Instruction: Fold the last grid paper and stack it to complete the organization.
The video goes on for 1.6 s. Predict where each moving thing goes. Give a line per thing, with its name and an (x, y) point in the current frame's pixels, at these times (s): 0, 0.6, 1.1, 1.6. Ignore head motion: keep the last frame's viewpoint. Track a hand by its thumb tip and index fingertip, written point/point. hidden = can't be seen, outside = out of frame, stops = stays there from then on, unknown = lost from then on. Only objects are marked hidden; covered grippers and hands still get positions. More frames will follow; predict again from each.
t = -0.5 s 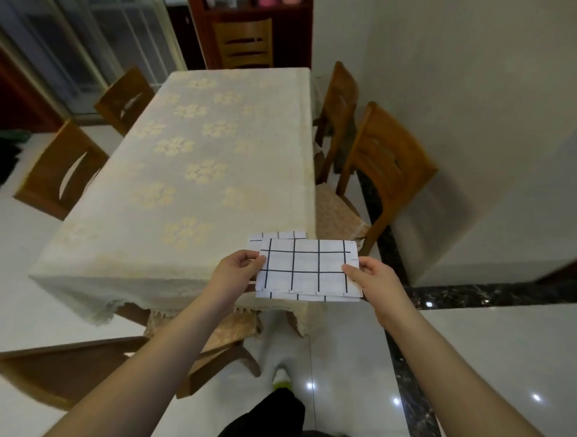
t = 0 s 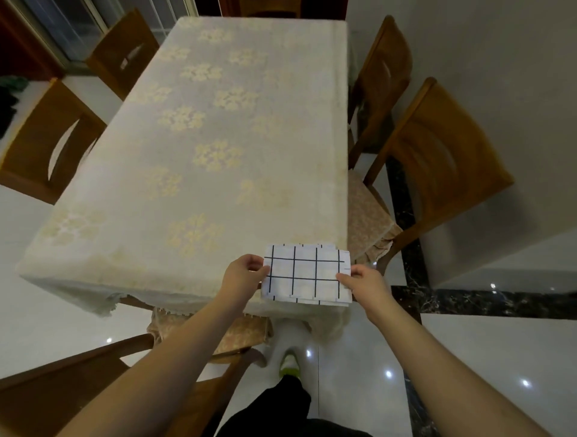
left hand: (266, 265)/(264, 264) (264, 253)/(261, 242) (293, 275)/(284, 251) (288, 271)/(272, 238)
right hand: (337, 276)/(340, 280) (327, 262)/(339, 247) (299, 264)/(309, 245) (309, 262)/(323, 239)

